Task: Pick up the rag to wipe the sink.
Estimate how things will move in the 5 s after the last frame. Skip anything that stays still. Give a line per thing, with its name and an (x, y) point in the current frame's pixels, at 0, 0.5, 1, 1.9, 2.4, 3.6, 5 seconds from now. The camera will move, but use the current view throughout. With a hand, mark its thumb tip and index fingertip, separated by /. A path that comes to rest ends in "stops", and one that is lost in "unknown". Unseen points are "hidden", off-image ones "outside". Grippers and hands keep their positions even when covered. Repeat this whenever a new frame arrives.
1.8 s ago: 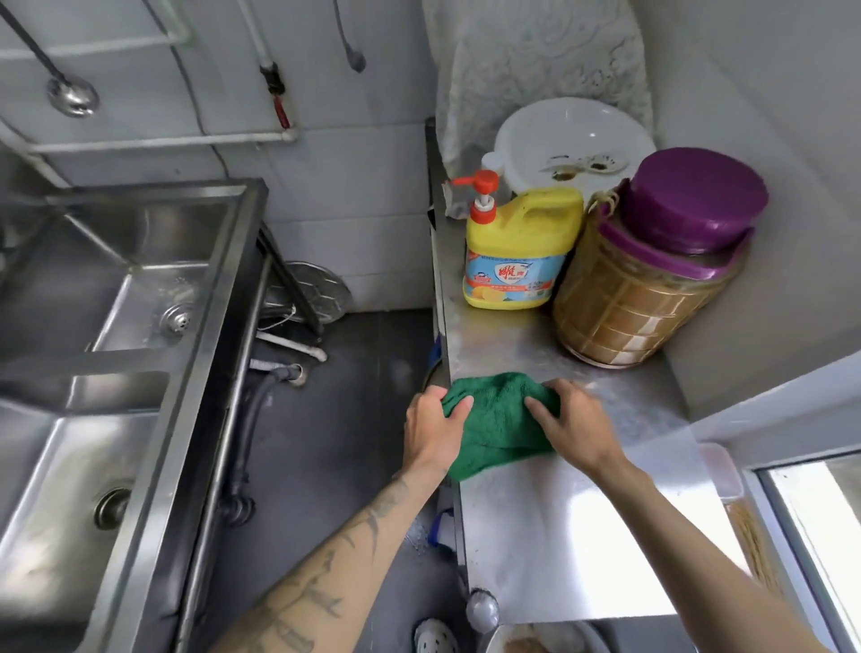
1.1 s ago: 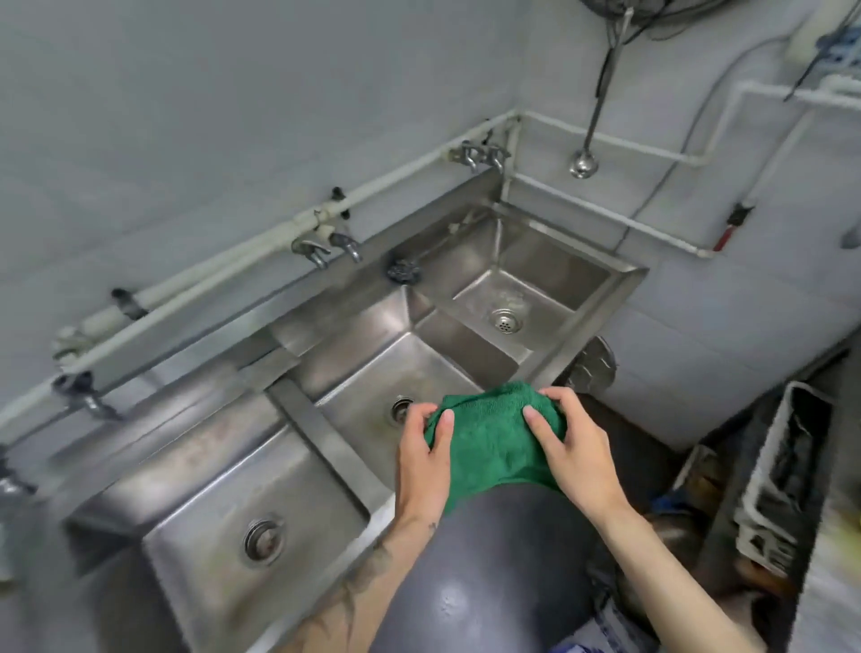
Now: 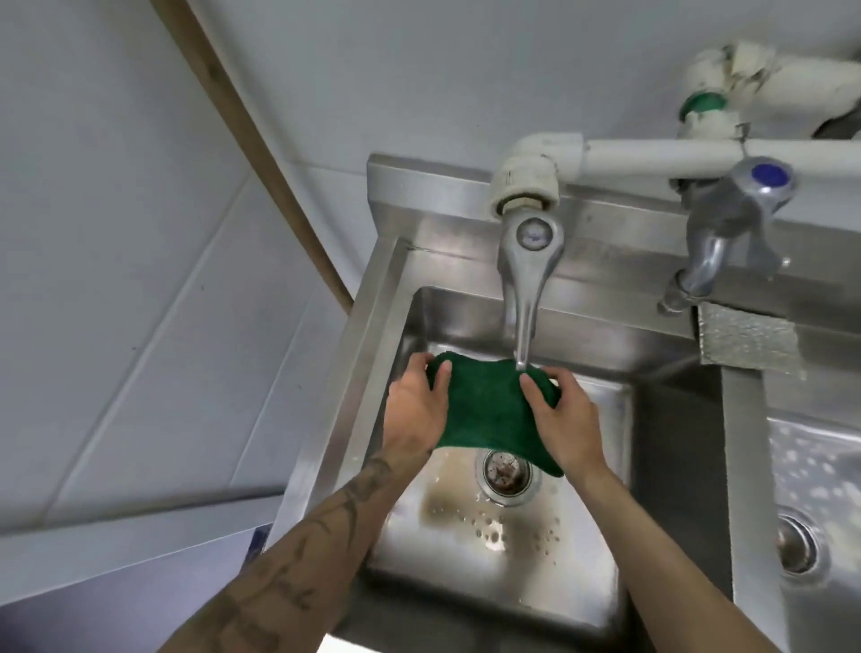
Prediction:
green rag: (490, 407) (464, 401) (466, 401) (469, 402) (455, 410) (467, 399) (441, 470)
left hand: (445, 362)/(432, 368) (393, 405)/(378, 362) (392, 408)/(379, 359) (393, 405)/(379, 358) (392, 405)/(379, 358) (392, 403)/(379, 357) (368, 497)/(355, 441)
right hand: (524, 377)/(531, 375) (471, 398)/(468, 382) (427, 396)/(440, 371) (434, 394)/(450, 367) (421, 405)/(433, 379) (438, 396)/(455, 370) (411, 470)/(419, 436)

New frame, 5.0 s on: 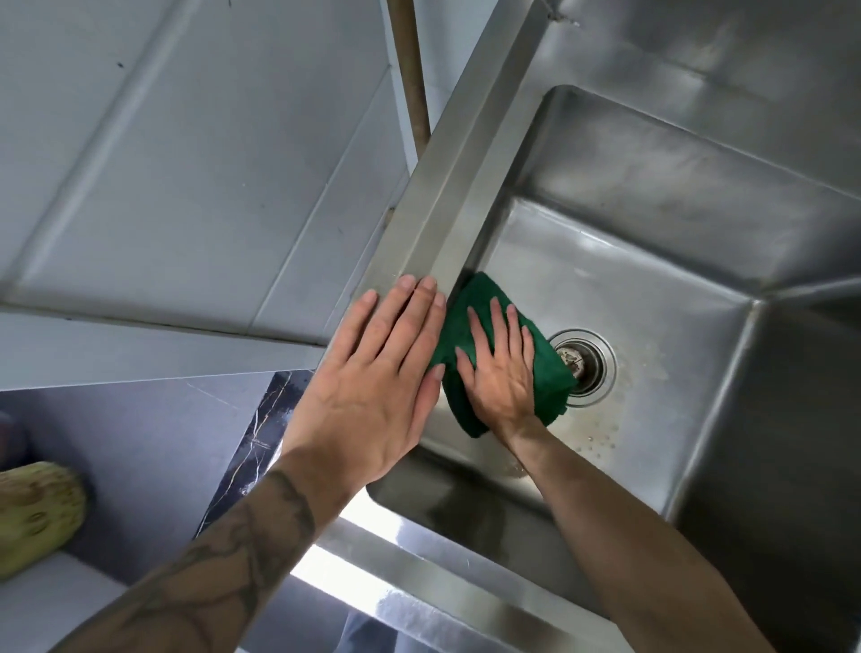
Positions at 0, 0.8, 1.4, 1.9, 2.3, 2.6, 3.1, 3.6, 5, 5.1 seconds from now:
green rag: (500, 354) (520, 424) (514, 429) (568, 445) (589, 453) (598, 459) (605, 469) (631, 454) (651, 411) (667, 377)
right hand: (465, 347)/(480, 312) (486, 459)/(471, 417) (479, 459)/(463, 417) (529, 466)/(518, 421) (555, 476)/(541, 430) (570, 481)/(567, 433) (579, 494)/(576, 443) (609, 465)/(624, 425) (631, 402)/(658, 377) (648, 361)/(676, 339)

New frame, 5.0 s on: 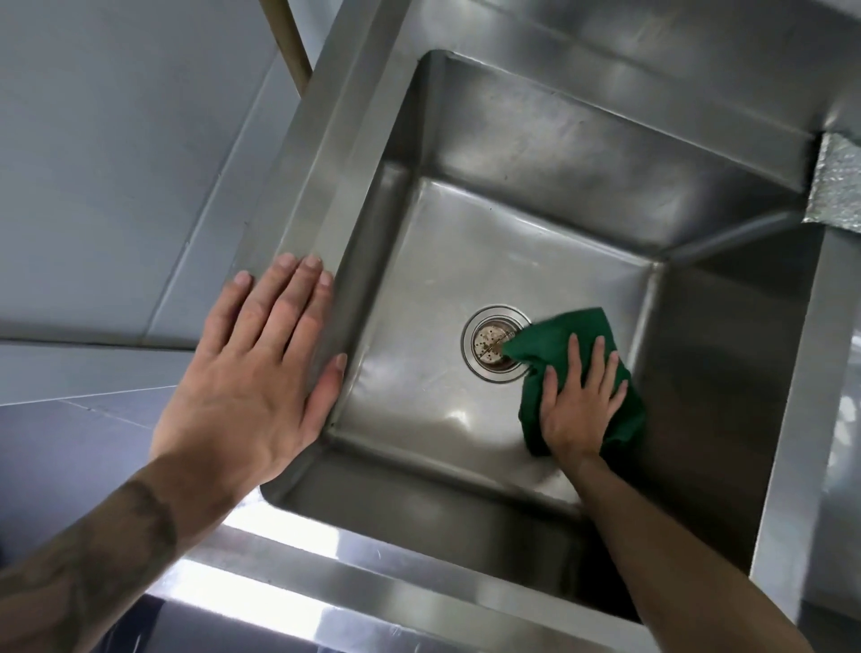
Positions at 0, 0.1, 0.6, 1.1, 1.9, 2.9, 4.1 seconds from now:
green rag: (572, 377) (584, 343) (590, 331) (554, 296) (548, 412) (456, 245) (412, 180)
left hand: (332, 351)/(311, 266) (334, 350)/(313, 267) (332, 345)/(310, 264) (330, 347)/(309, 265) (333, 345)/(311, 263) (331, 346)/(315, 266) (330, 260)/(333, 207)
right hand: (553, 370)/(576, 343) (565, 328)/(589, 305) (572, 316)/(597, 295) (531, 295)/(545, 264) (535, 424)/(545, 382) (437, 232)/(454, 218) (406, 163)/(395, 169)

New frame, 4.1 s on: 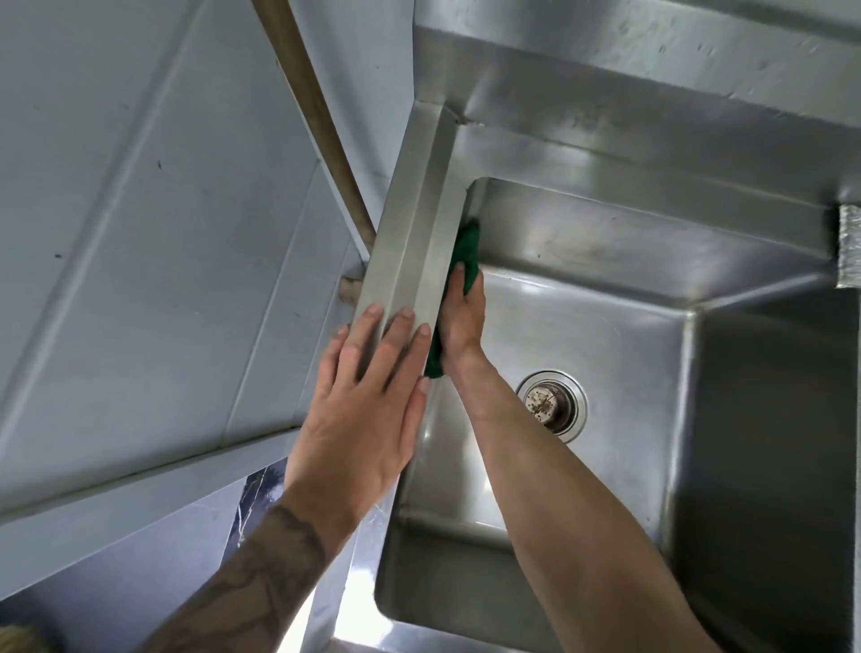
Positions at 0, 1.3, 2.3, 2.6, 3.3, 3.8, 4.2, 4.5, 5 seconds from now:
green rag: (460, 276) (437, 369) (433, 392) (428, 420) (412, 474) (417, 522) (449, 542) (473, 578) (511, 594)
left hand: (415, 378)/(407, 326) (418, 375)/(408, 325) (413, 372)/(410, 321) (418, 379)/(411, 321) (420, 381)/(415, 331) (416, 580)/(379, 507) stops
right hand: (456, 264)/(442, 266) (432, 364)/(438, 340) (426, 382)/(433, 363) (419, 423)/(429, 392) (415, 499)/(416, 482) (434, 529)/(419, 502) (480, 554)/(461, 531) (499, 589)/(478, 580) (545, 606)/(525, 601)

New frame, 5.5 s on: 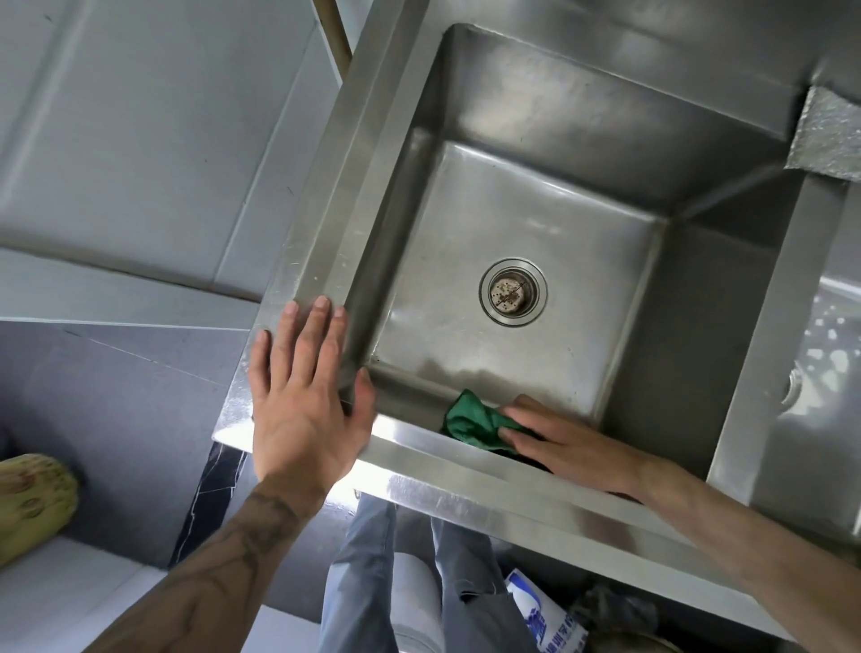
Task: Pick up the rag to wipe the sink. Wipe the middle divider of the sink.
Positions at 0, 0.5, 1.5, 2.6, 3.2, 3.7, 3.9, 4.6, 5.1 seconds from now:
green rag: (479, 424) (503, 432) (535, 436) (626, 382) (630, 345) (677, 279) (707, 248) (701, 255) (681, 281)
left hand: (357, 366)/(325, 306) (360, 368)/(328, 312) (500, 432)/(475, 396) (618, 366)/(619, 370) (654, 348)/(636, 355) (696, 251)/(689, 262) (722, 225)/(722, 225) (722, 230)/(724, 247) (697, 279)/(686, 294)
right hand: (503, 432)/(490, 437) (529, 439)/(509, 432) (552, 439)/(535, 433) (727, 405)/(717, 378) (771, 348)/(799, 314) stops

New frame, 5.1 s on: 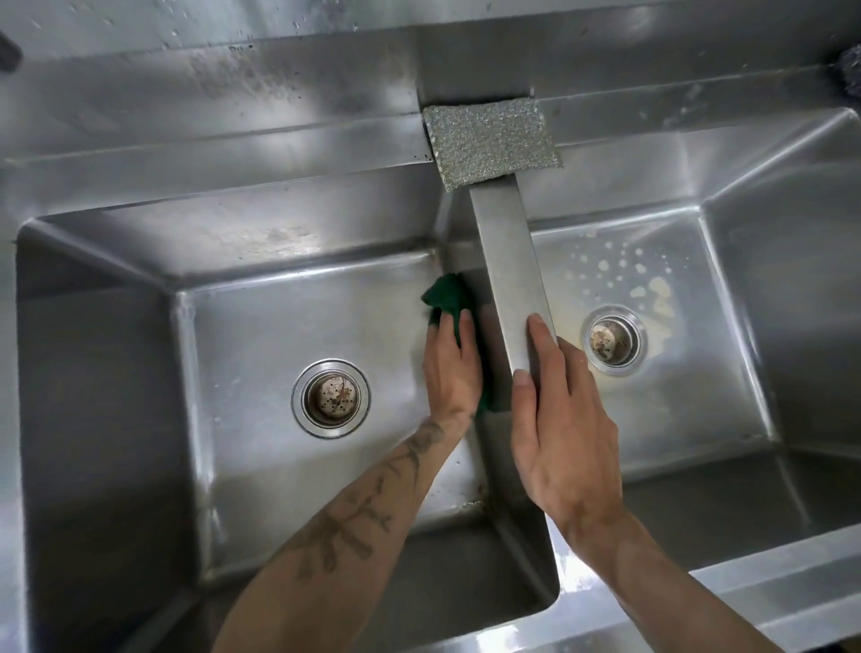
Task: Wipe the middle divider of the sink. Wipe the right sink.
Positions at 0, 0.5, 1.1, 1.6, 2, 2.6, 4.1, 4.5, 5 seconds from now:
green rag: (455, 316) (458, 356) (485, 396) (488, 407) (488, 434) (467, 488) (583, 532) (702, 439) (635, 303)
left hand: (462, 311)/(471, 322) (475, 363)/(476, 373) (497, 401)/(514, 398) (500, 422)/(504, 400) (503, 444)/(510, 440) (485, 498)/(466, 516) (575, 518)/(596, 497) (691, 410)/(689, 416) (613, 273)/(591, 273)
right hand: (525, 373)/(534, 320) (527, 372)/(536, 319) (531, 370)/(535, 319) (536, 367)/(538, 319) (535, 367)/(539, 317) (533, 369)/(541, 319) (648, 499)/(590, 487) (747, 425)/(709, 403) (661, 267)/(646, 257)

